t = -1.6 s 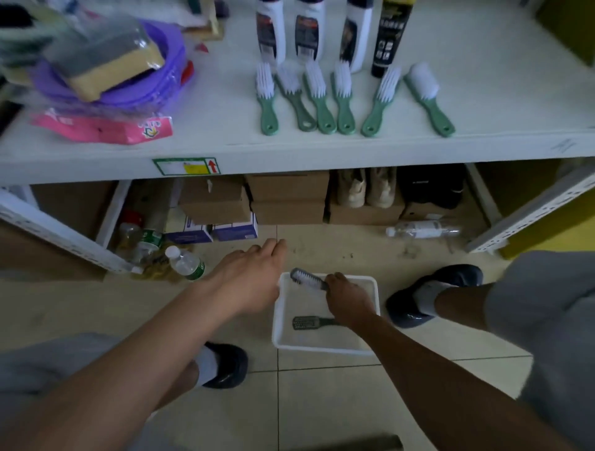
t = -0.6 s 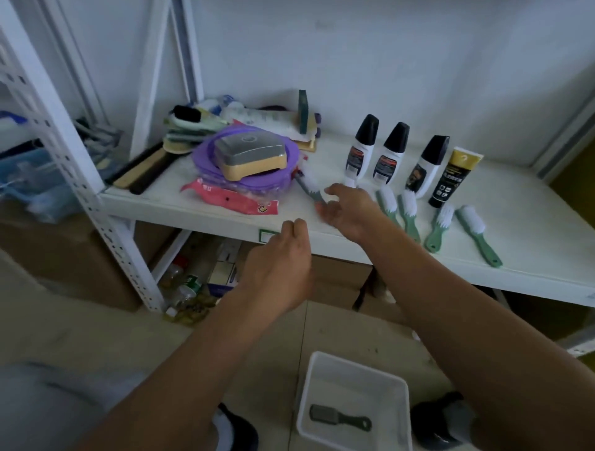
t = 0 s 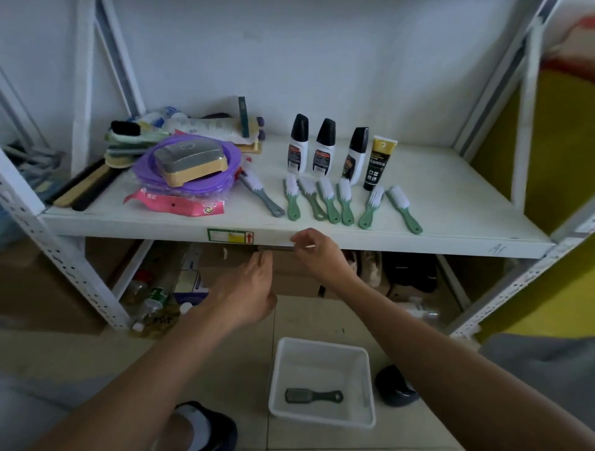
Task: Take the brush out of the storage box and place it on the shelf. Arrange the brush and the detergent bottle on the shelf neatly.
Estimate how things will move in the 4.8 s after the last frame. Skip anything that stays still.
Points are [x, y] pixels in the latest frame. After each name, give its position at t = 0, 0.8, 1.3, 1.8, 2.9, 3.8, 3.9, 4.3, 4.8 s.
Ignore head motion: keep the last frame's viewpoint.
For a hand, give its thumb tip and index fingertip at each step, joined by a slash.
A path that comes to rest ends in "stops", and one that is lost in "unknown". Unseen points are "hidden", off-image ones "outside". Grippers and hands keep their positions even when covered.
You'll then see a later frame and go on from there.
dark green brush: [313, 396] [306, 399] [307, 362] [407, 226] [425, 214] stops
three white bottles with black caps: [324, 147] [324, 147] [324, 147] [324, 147] [324, 147] [323, 149] [321, 147] [317, 136] [318, 136]
black and yellow tube: [378, 163] [378, 163] [378, 163] [378, 163] [378, 163] [356, 156] [347, 153] [337, 145] [338, 146]
left hand: [275, 292]/[273, 255] [293, 337]/[294, 299] [285, 329]/[294, 293] [334, 265]/[337, 228] [283, 213]/[278, 192] [321, 166]/[313, 149] [323, 168]/[318, 155] [319, 157]/[318, 143] [316, 161]/[300, 143]
right hand: [297, 248]/[291, 240] [316, 394]/[314, 387] [314, 364]/[317, 361] [410, 230]/[416, 228] [408, 189]/[410, 183] [341, 161]/[355, 162] [334, 158]/[346, 159] [327, 147]/[332, 150] [329, 159]/[335, 147]

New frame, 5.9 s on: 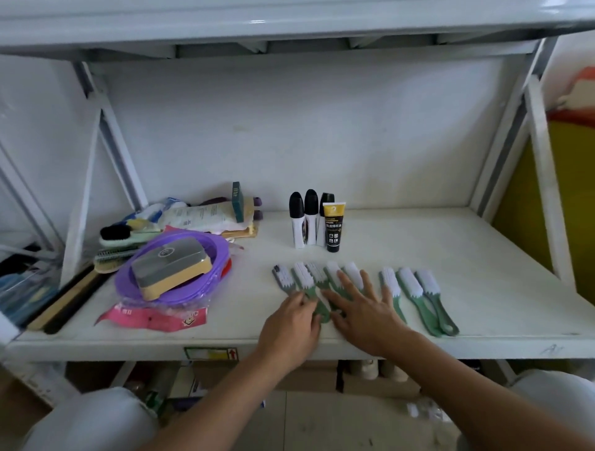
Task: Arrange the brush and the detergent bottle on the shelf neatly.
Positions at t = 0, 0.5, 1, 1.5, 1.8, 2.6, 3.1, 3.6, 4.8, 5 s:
gray-blue brush: [291, 288] [351, 268] [336, 271] [265, 282] [261, 284] [257, 291] [263, 287] stops
green brush: [311, 290] [365, 269] [371, 264] [369, 272] [332, 293] [298, 291] [281, 287] stops
dark green brush: [321, 278] [378, 260] [385, 250] [376, 263] [376, 263] [376, 263] [376, 263] [376, 263] [374, 270] [352, 281]
green brush: [337, 279] [394, 263] [407, 255] [383, 260] stops
green brush: [354, 277] [409, 266] [416, 265] stops
green brush: [393, 292] [433, 273] stops
left hand: [319, 312]/[318, 296] [380, 300]/[373, 279] [359, 294]/[353, 281] [264, 280]/[269, 257] [276, 279]/[266, 241] [264, 280]/[262, 263] [269, 278]/[265, 268] [269, 277]/[266, 266] [265, 277]/[260, 247] [263, 277]/[261, 248]
right hand: [331, 309]/[324, 283] [385, 288]/[379, 268] [377, 285]/[371, 266] [365, 266]/[355, 255] [328, 279]/[321, 264] [288, 283]/[283, 254] [272, 280]/[273, 249] [272, 280]/[272, 250] [371, 251]/[362, 257] [350, 266]/[341, 258]

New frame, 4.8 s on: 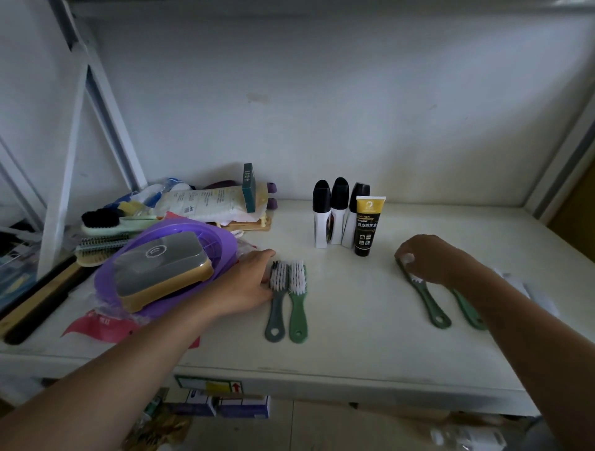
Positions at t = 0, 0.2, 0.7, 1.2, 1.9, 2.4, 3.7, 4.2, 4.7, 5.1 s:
dark green brush: [423, 290] [396, 304] [347, 305] [322, 302] stops
green brush: [469, 311] [469, 311] [469, 311] [469, 311] [446, 306] [436, 304] [344, 300] [339, 300] stops
green brush: [489, 293] [489, 293] [489, 293] [489, 293] [489, 293] [489, 293] [489, 293] [489, 293] [482, 297] [456, 295]
right hand: [414, 261]/[400, 266] [388, 280]/[375, 267] [346, 297]/[341, 258] [318, 289]/[317, 255] [373, 255]/[374, 241] [401, 269]/[391, 255] [329, 291]/[330, 254] [326, 295]/[329, 260] [442, 259]/[447, 245] [410, 275]/[404, 265]

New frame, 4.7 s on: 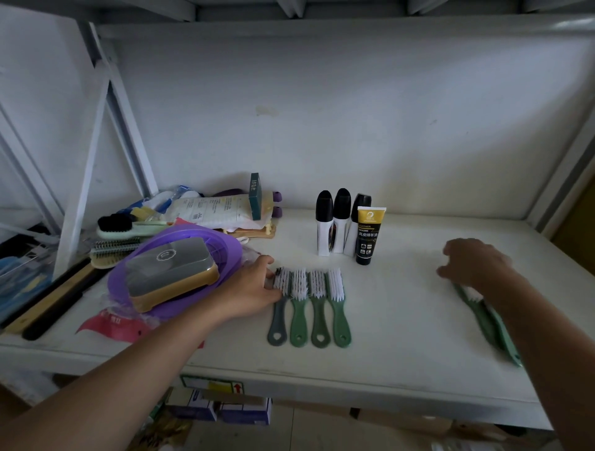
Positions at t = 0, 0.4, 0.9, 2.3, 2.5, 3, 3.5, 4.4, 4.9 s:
green brush: [478, 307] [452, 304] [435, 310] [360, 306] stops
green brush: [507, 339] [507, 339] [507, 339] [507, 339] [507, 339] [507, 339] [507, 339] [435, 318] [390, 314]
right hand: [441, 269]/[446, 255] [409, 285]/[403, 275] [412, 279]/[425, 289] [345, 291]/[348, 261] [345, 289]/[348, 264] [414, 271]/[416, 255] [437, 290]/[431, 278] [417, 301]/[405, 259] [372, 296]/[368, 262]

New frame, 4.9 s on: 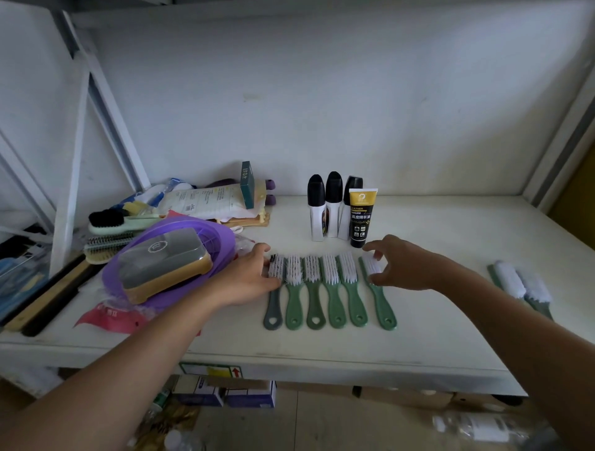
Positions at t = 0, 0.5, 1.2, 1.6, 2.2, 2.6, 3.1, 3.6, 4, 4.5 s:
green brush: [509, 280] [509, 280] [509, 280] [509, 280] [509, 280] [509, 280] [521, 306] [524, 305] [490, 304] [421, 292]
left hand: [282, 280]/[270, 244] [282, 280]/[271, 244] [280, 281]/[269, 245] [282, 279]/[270, 244] [281, 279]/[270, 244] [281, 276]/[268, 244] [283, 266]/[266, 248] stops
right hand: [366, 277]/[361, 244] [359, 274]/[354, 242] [358, 277]/[340, 250] [358, 277]/[340, 251] [360, 278]/[353, 239] [364, 276]/[354, 246] [484, 270]/[504, 272] [490, 271]/[501, 263] [478, 287]/[483, 281] [404, 267]/[411, 265]

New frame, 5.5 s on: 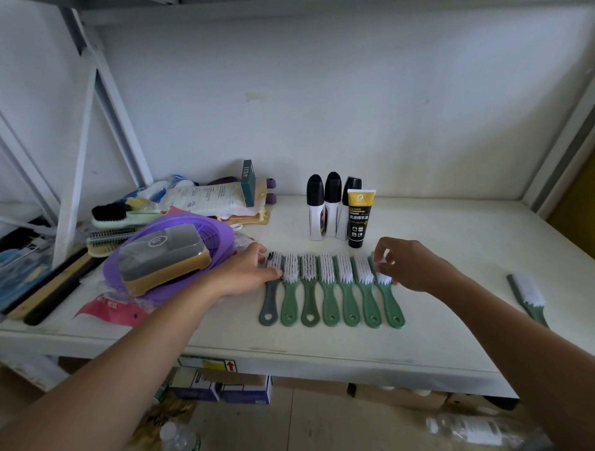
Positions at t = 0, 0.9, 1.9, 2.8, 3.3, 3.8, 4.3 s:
gray-blue brush: [271, 288] [271, 288] [271, 288] [271, 288] [285, 288] [297, 286] [297, 287]
dark green brush: [530, 299] [528, 319] [421, 294] [420, 291] [435, 290] [455, 291] [452, 291]
green brush: [289, 289] [289, 289] [289, 289] [289, 289] [302, 288] [316, 286] [316, 287]
dark green brush: [310, 289] [310, 289] [310, 289] [310, 289] [321, 288] [335, 288] [335, 288]
green brush: [329, 289] [329, 289] [329, 289] [329, 289] [340, 288] [355, 288] [355, 289]
green brush: [348, 289] [348, 289] [348, 289] [348, 289] [359, 289] [374, 290] [375, 290]
green brush: [367, 290] [367, 290] [367, 290] [367, 290] [379, 290] [393, 291] [395, 292]
green brush: [387, 289] [387, 290] [387, 290] [387, 290] [398, 291] [414, 292] [415, 293]
left hand: [281, 268]/[267, 247] [282, 275]/[271, 251] [279, 273]/[275, 253] [283, 275]/[280, 253] [302, 278]/[292, 257] [316, 278]/[306, 252] [315, 273]/[305, 255]
right hand: [378, 264]/[381, 264] [510, 293]/[518, 269] [391, 259]/[396, 253] [392, 255]/[399, 257] [402, 256]/[408, 251] [418, 259]/[422, 253] [417, 260]/[424, 252]

